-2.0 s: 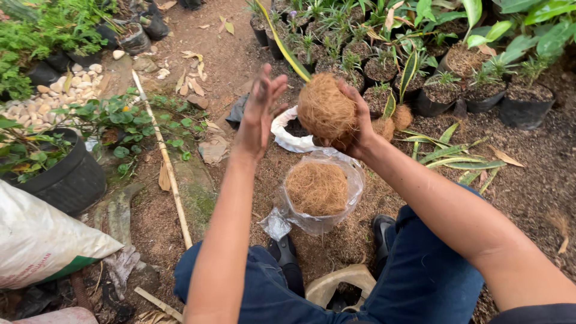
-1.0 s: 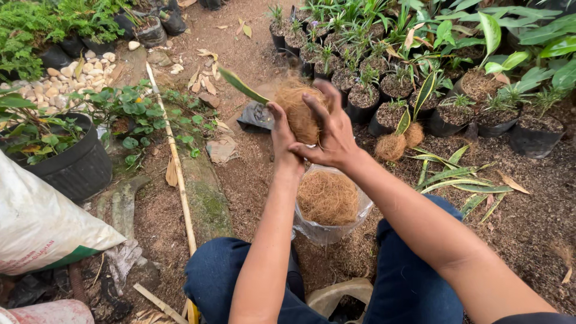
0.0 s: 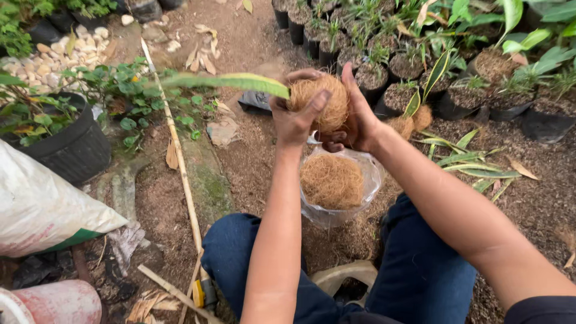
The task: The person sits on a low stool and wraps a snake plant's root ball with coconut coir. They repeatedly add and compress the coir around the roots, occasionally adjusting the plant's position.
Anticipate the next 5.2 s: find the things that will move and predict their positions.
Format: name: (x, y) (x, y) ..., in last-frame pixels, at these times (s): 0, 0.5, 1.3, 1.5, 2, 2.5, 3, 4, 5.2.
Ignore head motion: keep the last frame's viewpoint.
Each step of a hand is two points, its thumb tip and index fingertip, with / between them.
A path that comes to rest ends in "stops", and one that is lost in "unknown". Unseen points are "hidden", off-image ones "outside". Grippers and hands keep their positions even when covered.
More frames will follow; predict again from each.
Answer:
snake plant with coir-wrapped root ball: (319, 102) (292, 196) (314, 188) (316, 190) (315, 186) (313, 189) (309, 192) (314, 182) (315, 179)
loose tuft of brown coconut coir: hidden hidden hidden hidden hidden hidden (353, 159) (349, 138) (347, 138)
left hand: (324, 96)/(312, 79) (310, 185)/(298, 178) (333, 177)/(332, 161) (336, 180)/(334, 159) (332, 174)/(330, 162) (332, 181)/(323, 149) (324, 183)/(318, 169) (328, 171)/(318, 152) (326, 166)/(328, 148)
right hand: (355, 73)/(309, 97) (353, 186)/(365, 176) (351, 164)/(330, 160) (349, 166)/(337, 163) (362, 154)/(357, 144) (343, 161)/(347, 162) (358, 162)/(359, 153) (352, 146)/(346, 139) (341, 145)/(343, 136)

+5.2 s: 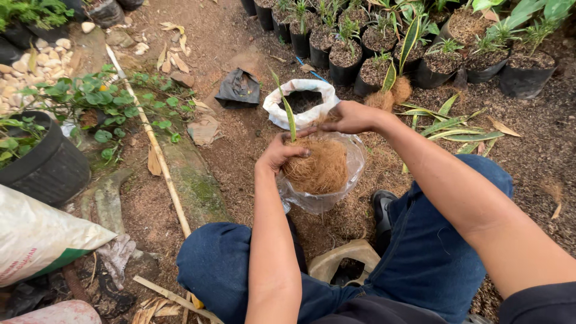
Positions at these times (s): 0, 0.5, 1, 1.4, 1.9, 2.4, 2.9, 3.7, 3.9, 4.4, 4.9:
snake plant with coir-wrapped root ball: (299, 166) (297, 169) (301, 191) (292, 179) (287, 131) (273, 112) (279, 103) (281, 122) (271, 122) (293, 123) (284, 118)
loose tuft of brown coconut coir: (326, 121) (341, 114) (371, 63) (370, 58) (352, 80) (334, 64) (360, 44) (310, 101) hidden hidden hidden
left hand: (308, 152)/(309, 133) (308, 158)/(312, 142) (318, 182)/(310, 163) (312, 169)/(309, 126) (266, 113)/(278, 95) (244, 107)/(256, 100) (258, 102)/(267, 90) (252, 118)/(266, 104) (242, 116)/(256, 99) (274, 114)/(284, 98) (267, 112)/(257, 95)
right hand: (320, 128)/(322, 119) (349, 128)/(342, 123) (369, 44)/(367, 51) (379, 34)/(375, 44) (350, 76)/(337, 75) (328, 83)/(330, 46) (353, 49)/(363, 37) (316, 110)/(312, 99) (328, 98)/(327, 94) (310, 101)/(313, 114) (304, 113)/(299, 96)

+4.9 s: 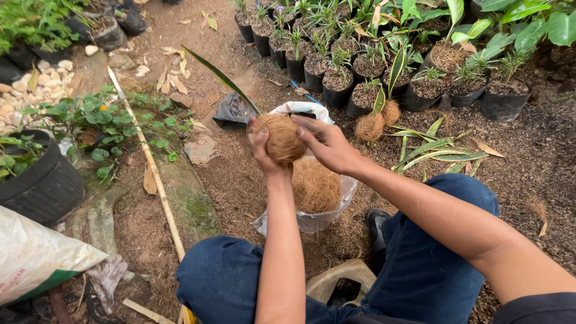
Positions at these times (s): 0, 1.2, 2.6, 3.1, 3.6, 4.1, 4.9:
snake plant with coir-wrapped root ball: (281, 139) (320, 141) (328, 144) (346, 140) (337, 148) (343, 142) (336, 148)
left hand: (264, 133)/(254, 117) (308, 137)/(321, 103) (342, 142)/(333, 131) (318, 128)/(327, 108) (326, 128)/(331, 127) (321, 126)/(327, 120) (321, 131)/(328, 125)
right hand: (300, 135)/(295, 119) (332, 135)/(321, 121) (348, 128)/(336, 118) (364, 130)/(356, 119) (355, 121)/(337, 128) (337, 143)/(340, 128) (327, 152)/(336, 127)

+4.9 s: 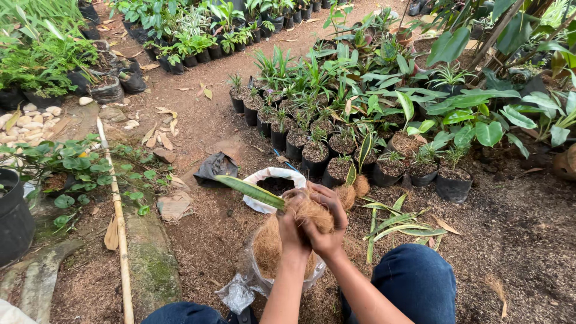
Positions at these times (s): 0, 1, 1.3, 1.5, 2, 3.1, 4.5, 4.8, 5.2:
snake plant with coir-wrapped root ball: (311, 214) (316, 212) (307, 218) (320, 198) (301, 212) (308, 215) (305, 218) (303, 223) (326, 202)
left hand: (299, 197)/(305, 192) (304, 206)/(300, 201) (319, 214)/(311, 207) (309, 213)/(288, 178) (306, 210)/(301, 198) (317, 214)/(300, 187) (305, 212)/(303, 203) (317, 222)/(312, 211) (317, 210)/(301, 185)
right hand: (304, 217)/(312, 195) (315, 202)/(312, 190) (327, 198)/(311, 196) (340, 185)/(341, 178) (320, 193)/(307, 192) (323, 196)/(315, 194) (316, 210)/(312, 199) (326, 207)/(313, 200) (343, 202)/(343, 190)

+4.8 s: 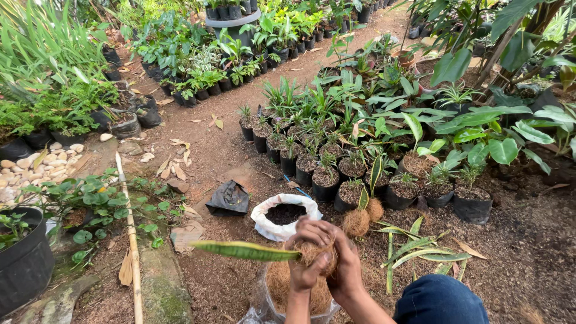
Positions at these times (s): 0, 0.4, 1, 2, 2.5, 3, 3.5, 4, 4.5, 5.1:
snake plant with coir-wrapped root ball: (316, 254) (338, 231) (313, 248) (325, 243) (332, 246) (313, 244) (324, 248) (315, 246) (316, 248) (307, 247)
left hand: (330, 253)/(325, 241) (329, 241)/(312, 213) (315, 244)/(312, 235) (318, 245)/(307, 217) (321, 237)/(329, 224) (291, 235)/(303, 224) (321, 244)/(317, 233) (302, 241)/(301, 235) (305, 244)/(301, 236) (286, 230)/(290, 229)
right hand: (338, 235)/(325, 228) (355, 231)/(355, 217) (335, 228)/(329, 224) (338, 230)/(331, 225) (345, 230)/(335, 223) (342, 233)/(332, 205) (334, 234)/(326, 221) (326, 242)/(326, 207) (321, 254)/(321, 227) (302, 266)/(317, 226)

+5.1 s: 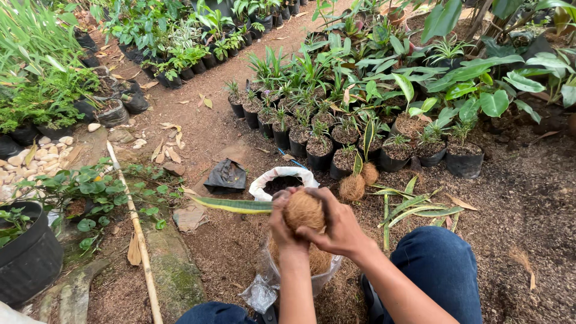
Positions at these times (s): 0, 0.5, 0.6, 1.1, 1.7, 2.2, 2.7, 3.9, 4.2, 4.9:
snake plant with coir-wrapped root ball: (303, 212) (300, 210) (295, 209) (308, 211) (298, 216) (303, 222) (301, 225) (318, 217) (319, 212) (310, 216)
left hand: (281, 197)/(285, 197) (282, 201)/(285, 195) (272, 199)/(279, 194) (297, 204)/(296, 195) (278, 211)/(279, 203) (284, 215)/(285, 208) (279, 221)/(284, 214) (317, 212)/(316, 207) (318, 204)/(310, 193) (319, 212)/(311, 202)
right hand: (299, 229)/(311, 191) (318, 204)/(315, 183) (311, 234)/(323, 174) (322, 202)/(309, 198) (316, 207)/(308, 191) (319, 199)/(309, 198) (315, 205)/(303, 199) (328, 202)/(320, 190) (332, 192)/(322, 193) (326, 195)/(317, 195)

